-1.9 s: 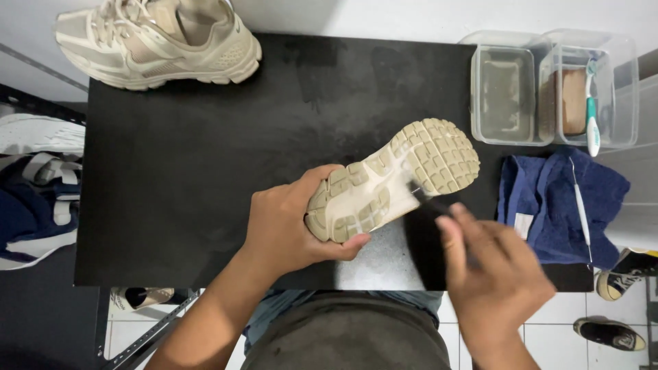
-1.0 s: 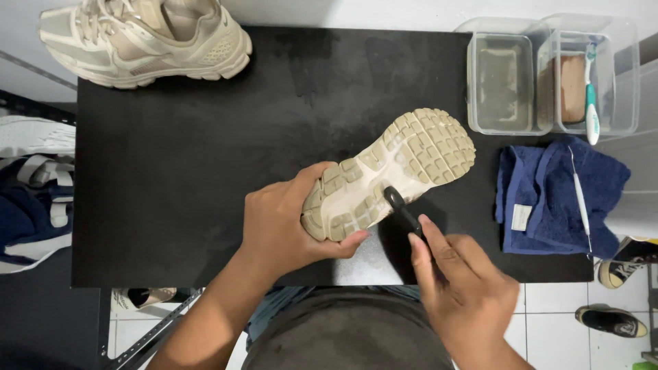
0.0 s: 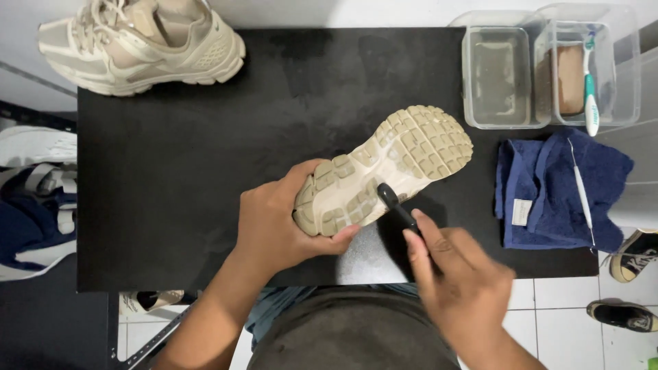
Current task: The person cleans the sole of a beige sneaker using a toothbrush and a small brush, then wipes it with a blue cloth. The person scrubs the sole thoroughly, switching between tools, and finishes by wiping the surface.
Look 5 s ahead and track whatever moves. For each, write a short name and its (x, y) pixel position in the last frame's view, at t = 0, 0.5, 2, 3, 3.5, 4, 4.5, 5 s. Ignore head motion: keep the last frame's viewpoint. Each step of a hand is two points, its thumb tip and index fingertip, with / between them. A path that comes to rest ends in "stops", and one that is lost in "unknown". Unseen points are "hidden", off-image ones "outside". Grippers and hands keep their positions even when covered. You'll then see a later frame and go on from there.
beige sneaker: (382, 172) (384, 173) (387, 190) (386, 189) (387, 188) (388, 180) stops
small black brush: (405, 218) (407, 218) (435, 189) (442, 183) (435, 176) (440, 196) (429, 219) (438, 224)
left hand: (355, 227)/(327, 167) (356, 230)/(327, 168) (358, 243)/(346, 175) (359, 243)/(348, 171) (359, 240)/(347, 168) stops
right hand: (420, 229)/(426, 207) (417, 232)/(427, 209) (440, 198)/(449, 180) (471, 177)/(440, 170) (455, 162)/(428, 165) (444, 205)/(445, 193) (427, 240)/(429, 216) (431, 243)/(434, 220)

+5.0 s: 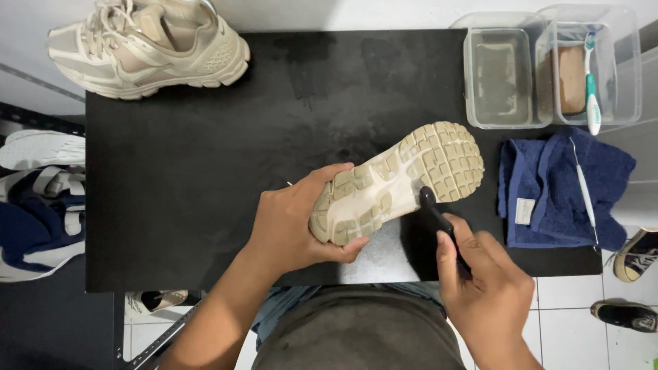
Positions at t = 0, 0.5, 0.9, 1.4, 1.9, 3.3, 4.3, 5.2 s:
beige sneaker: (395, 184) (396, 182) (396, 181) (395, 192) (395, 194) (391, 196) (386, 203) (391, 201)
small black brush: (442, 224) (439, 223) (410, 232) (657, 138) (618, 96) (614, 92) stops
blue cloth: (563, 190) (563, 190) (563, 190) (563, 190) (563, 190) (563, 190) (411, 209) (394, 226)
left hand: (364, 239)/(347, 170) (364, 236)/(346, 170) (366, 237)/(346, 170) (350, 248)/(348, 173) (362, 246)/(334, 180) (356, 248)/(334, 182) (352, 255)/(341, 184) (353, 251)/(345, 181)
right hand: (435, 242)/(438, 220) (431, 241)/(434, 218) (419, 248)/(422, 224) (642, 156)/outside (636, 92)/(655, 100) (653, 135)/(657, 157) (407, 236)/(385, 212) (395, 236)/(385, 211)

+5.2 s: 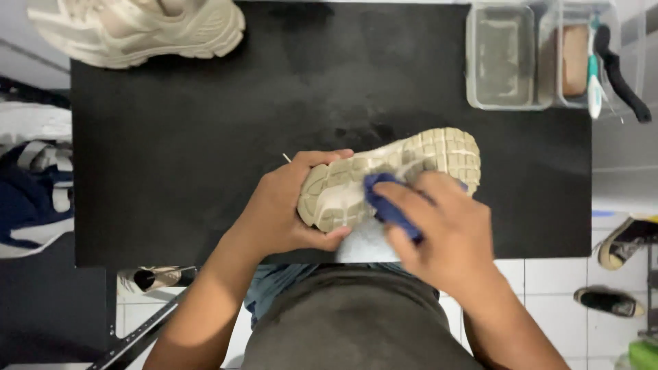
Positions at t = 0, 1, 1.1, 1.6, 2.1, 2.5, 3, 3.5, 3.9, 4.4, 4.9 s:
blue cloth: (391, 203) (421, 213) (450, 194) (419, 189) (419, 208) (393, 186) (397, 187) (365, 186) (361, 192) (361, 185) (404, 203)
left hand: (349, 230)/(342, 159) (350, 235)/(344, 167) (350, 235)/(343, 167) (352, 238)/(344, 173) (352, 237)/(342, 170) (349, 234)/(340, 168) (352, 234)/(346, 166) (347, 236)/(347, 159) (343, 238)/(343, 160) (343, 231)/(347, 159) (350, 232)/(337, 163)
right hand: (391, 215)/(382, 190) (425, 202)/(428, 183) (442, 184)/(451, 162) (388, 204)/(385, 170) (404, 251)/(394, 213) (365, 200)/(366, 177) (373, 215)/(369, 193) (336, 220)/(336, 193) (332, 220)/(328, 199) (332, 203)/(331, 184) (397, 212)/(387, 187)

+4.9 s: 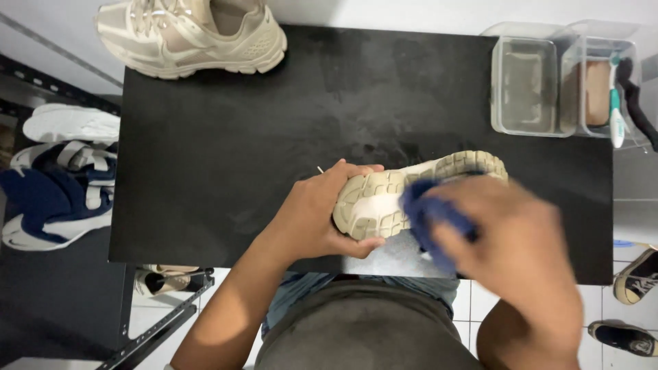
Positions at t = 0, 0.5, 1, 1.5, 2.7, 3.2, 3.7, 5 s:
blue cloth: (434, 218) (442, 221) (428, 228) (418, 204) (420, 209) (417, 228) (416, 225) (463, 223)
right hand: (428, 226)/(419, 202) (465, 212)/(462, 186) (418, 240)/(421, 214) (421, 222)/(409, 194) (412, 219)/(425, 185) (406, 211)/(424, 199) (407, 203)/(429, 188) (459, 231)/(453, 210)

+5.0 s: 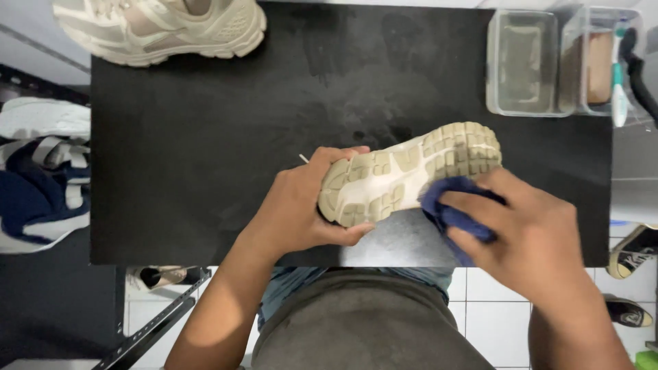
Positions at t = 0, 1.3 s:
blue cloth: (458, 211) (535, 207)
right hand: (453, 220)/(447, 199) outside

